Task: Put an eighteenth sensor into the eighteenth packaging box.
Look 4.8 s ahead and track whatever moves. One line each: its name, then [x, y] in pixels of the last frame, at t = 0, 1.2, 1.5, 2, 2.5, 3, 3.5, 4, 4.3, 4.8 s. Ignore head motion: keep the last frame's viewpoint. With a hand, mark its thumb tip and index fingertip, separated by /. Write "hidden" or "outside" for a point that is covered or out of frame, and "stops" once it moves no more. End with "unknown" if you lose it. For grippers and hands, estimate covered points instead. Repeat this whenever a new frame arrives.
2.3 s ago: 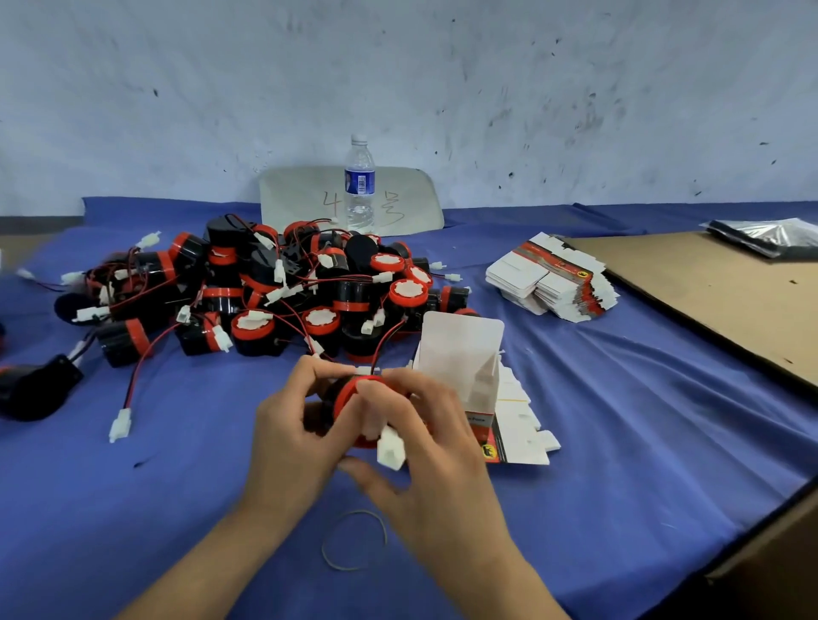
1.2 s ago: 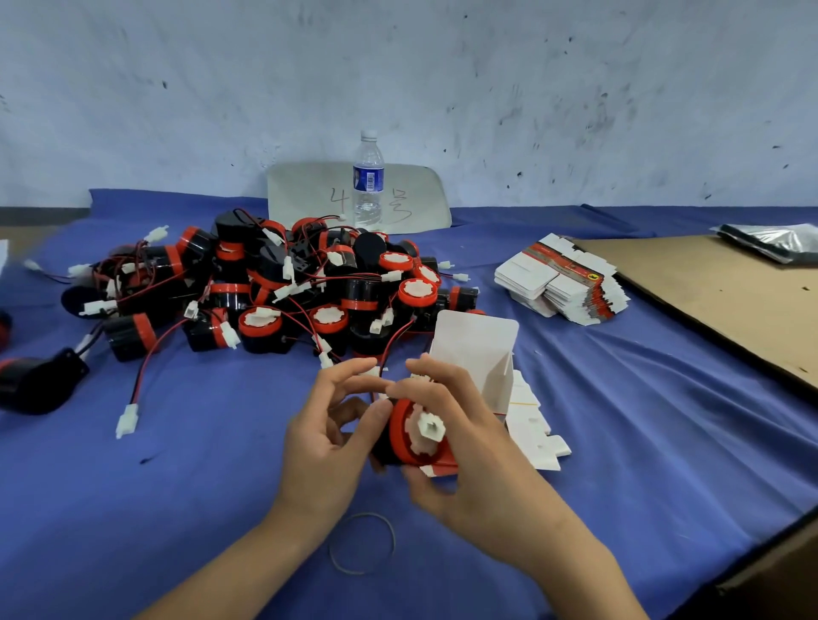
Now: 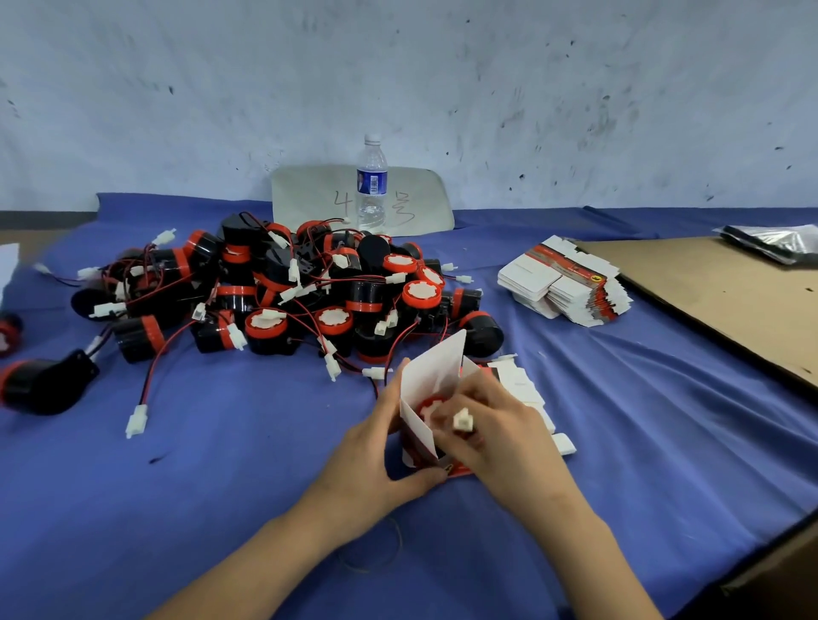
red and white packaging box: [432, 415] [450, 414] [450, 414] [447, 414] [448, 414] [448, 415] [446, 415] stops
left hand: [450, 470]/[411, 358] [445, 447]/[447, 437] [444, 447]/[451, 431] [445, 444]/[449, 431] [444, 445]/[450, 427] [450, 448]/[460, 415] [451, 447]/[435, 368] [428, 432]/[447, 391] [425, 434]/[447, 401] [422, 438]/[450, 407]
right hand: [431, 427]/[437, 422] [501, 365]/[494, 344] [498, 367]/[487, 340] [471, 386]/[483, 373] [469, 378]/[462, 360] [467, 401]/[477, 402] [461, 396]/[466, 387] [449, 404]/[464, 402] [467, 404]/[469, 397] [452, 399]/[451, 420]

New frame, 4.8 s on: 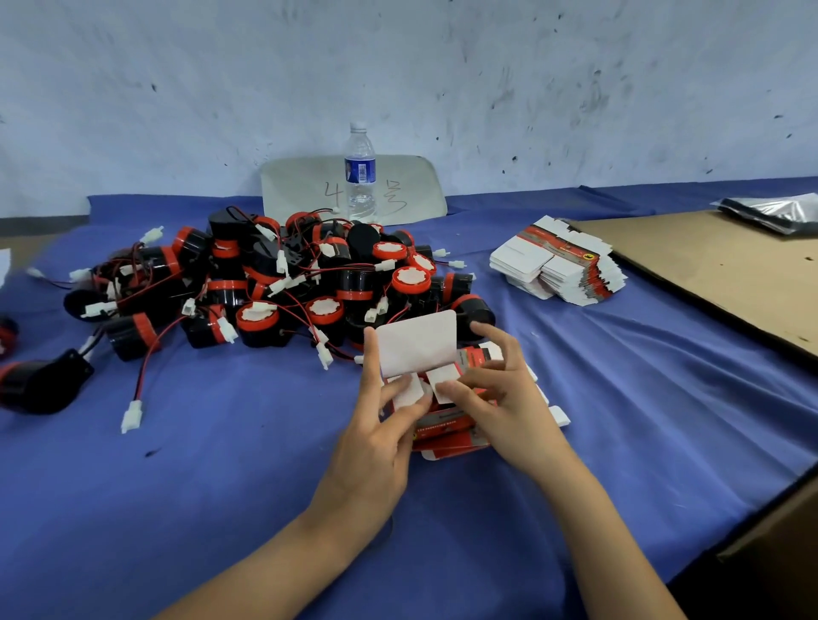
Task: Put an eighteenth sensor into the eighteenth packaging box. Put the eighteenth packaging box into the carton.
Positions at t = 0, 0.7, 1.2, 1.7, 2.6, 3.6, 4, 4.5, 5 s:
red and white packaging box: [431, 399] [443, 407] [433, 411] [444, 415] [444, 418] [453, 414] [519, 357] [746, 377] outside
left hand: [412, 421]/[438, 389] [444, 439]/[459, 432] [434, 426]/[446, 426] [397, 404]/[402, 400] [399, 407]/[405, 405] [439, 451]/[439, 380] [422, 408]/[408, 353] [398, 408]/[414, 399] [395, 410]/[417, 405]
right hand: [441, 381]/[440, 402] [440, 359]/[419, 351] [433, 389]/[406, 374] [431, 413]/[418, 392] [434, 420]/[421, 401] [448, 420]/[441, 377] [521, 358]/[546, 329] unknown

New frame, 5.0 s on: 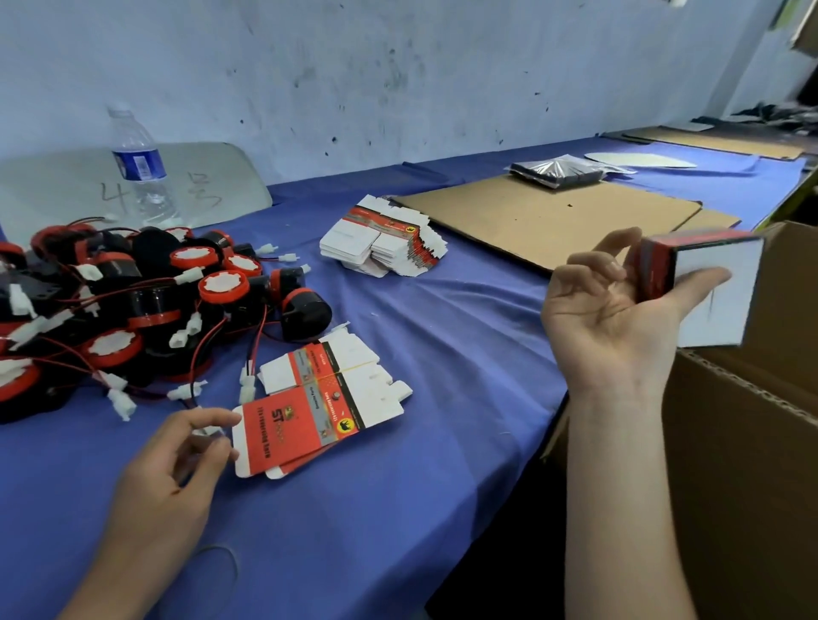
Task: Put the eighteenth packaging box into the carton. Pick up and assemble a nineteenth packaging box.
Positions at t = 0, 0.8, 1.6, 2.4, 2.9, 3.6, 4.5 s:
red and white packaging box: [322, 395] [308, 398] [307, 342] [358, 408] [290, 401] [273, 424] [155, 432]
small stack of flat red box blanks: [300, 460] [300, 460] [303, 442] [260, 453] stops
left hand: [227, 442]/[244, 431] [275, 471]/[270, 410] [308, 519]/[311, 433] [290, 484]/[270, 390] [275, 485]/[233, 382] [199, 436]/[195, 373] [175, 434]/[70, 347]
right hand: [710, 257]/[637, 241] [335, 441]/[317, 391] [358, 313]/[345, 327] [398, 333]/[390, 361] [304, 370]/[327, 352] [301, 347]/[300, 326] [237, 402]/[206, 343]

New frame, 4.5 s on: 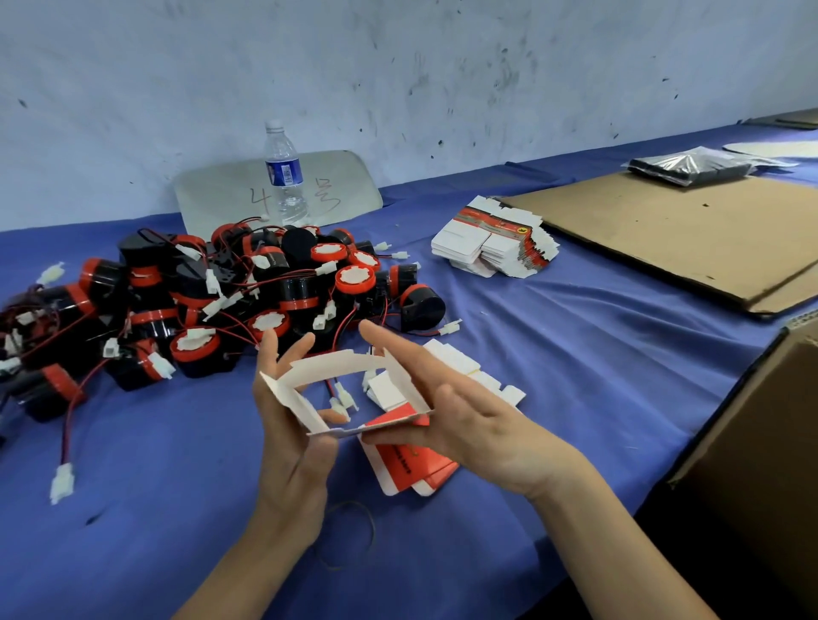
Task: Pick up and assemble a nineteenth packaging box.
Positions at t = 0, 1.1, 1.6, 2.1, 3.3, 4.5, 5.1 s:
red and white packaging box: [345, 394] [337, 404] [334, 406] [347, 399] [347, 419] [379, 421] [364, 418]
left hand: [346, 399]/[272, 319] [311, 405]/[311, 341] [315, 414]/[314, 348] [336, 402]/[293, 318] [300, 405]/[312, 362] [431, 446]/[326, 319] [419, 486]/[340, 337]
right hand: [406, 377]/[368, 325] [377, 398]/[362, 345] [359, 404]/[360, 388] [356, 434]/[366, 369] [336, 434]/[346, 393] [380, 405]/[361, 352] [389, 433]/[367, 323]

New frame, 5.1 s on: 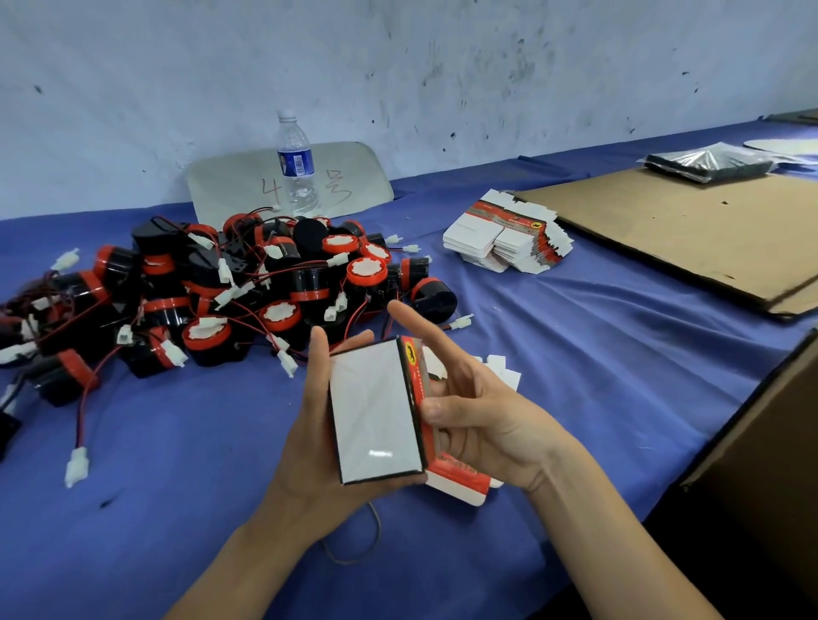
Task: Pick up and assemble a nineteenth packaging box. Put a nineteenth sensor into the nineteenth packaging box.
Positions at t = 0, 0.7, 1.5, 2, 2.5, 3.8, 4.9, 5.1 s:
red and white packaging box: [381, 410] [447, 367] [427, 361] [427, 361] [427, 361] [392, 397] stops
black and red sensor with wire: [367, 277] [367, 277] [359, 410] [372, 380] [383, 365] [397, 409] [395, 401] [402, 403]
left hand: [432, 480]/[354, 329] [364, 395]/[363, 359] [358, 394]/[304, 317] [388, 419]/[310, 324] [399, 410]/[312, 317] [420, 423]/[395, 400] [418, 425]/[403, 364] [424, 429]/[408, 396]
right hand: [404, 426]/[382, 314] [440, 378]/[391, 338] [425, 368]/[418, 405] [477, 340]/[459, 369] [365, 400]/[406, 329] [412, 353]/[417, 362] [415, 356]/[434, 342] [420, 363]/[419, 365]

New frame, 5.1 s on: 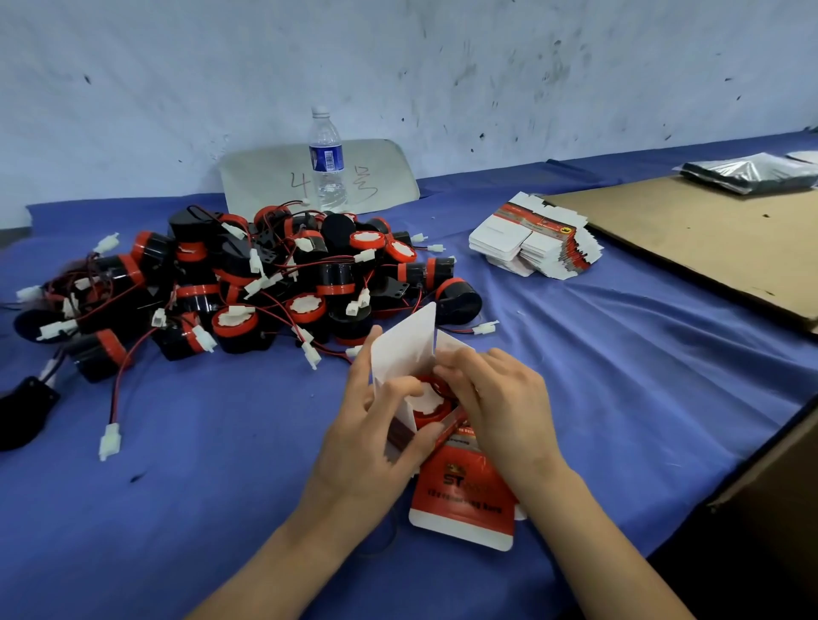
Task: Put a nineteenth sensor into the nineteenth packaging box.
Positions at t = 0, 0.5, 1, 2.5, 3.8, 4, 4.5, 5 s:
red and white packaging box: [419, 396] [418, 389] [421, 382] [415, 387] [402, 400] [405, 401] [443, 411] [442, 410]
left hand: [448, 429]/[433, 394] [448, 413]/[443, 403] [440, 409]/[432, 423] [451, 415]/[432, 348] [396, 388]/[401, 332] [388, 386]/[419, 365] [473, 441]/[465, 387] [440, 414]/[457, 377]
right hand: [445, 363]/[444, 365] [433, 380]/[433, 363] [451, 366]/[447, 361] [453, 380]/[440, 382] [412, 399]/[410, 394] [414, 395]/[429, 402] [472, 333]/[447, 348] [436, 369]/[421, 364]

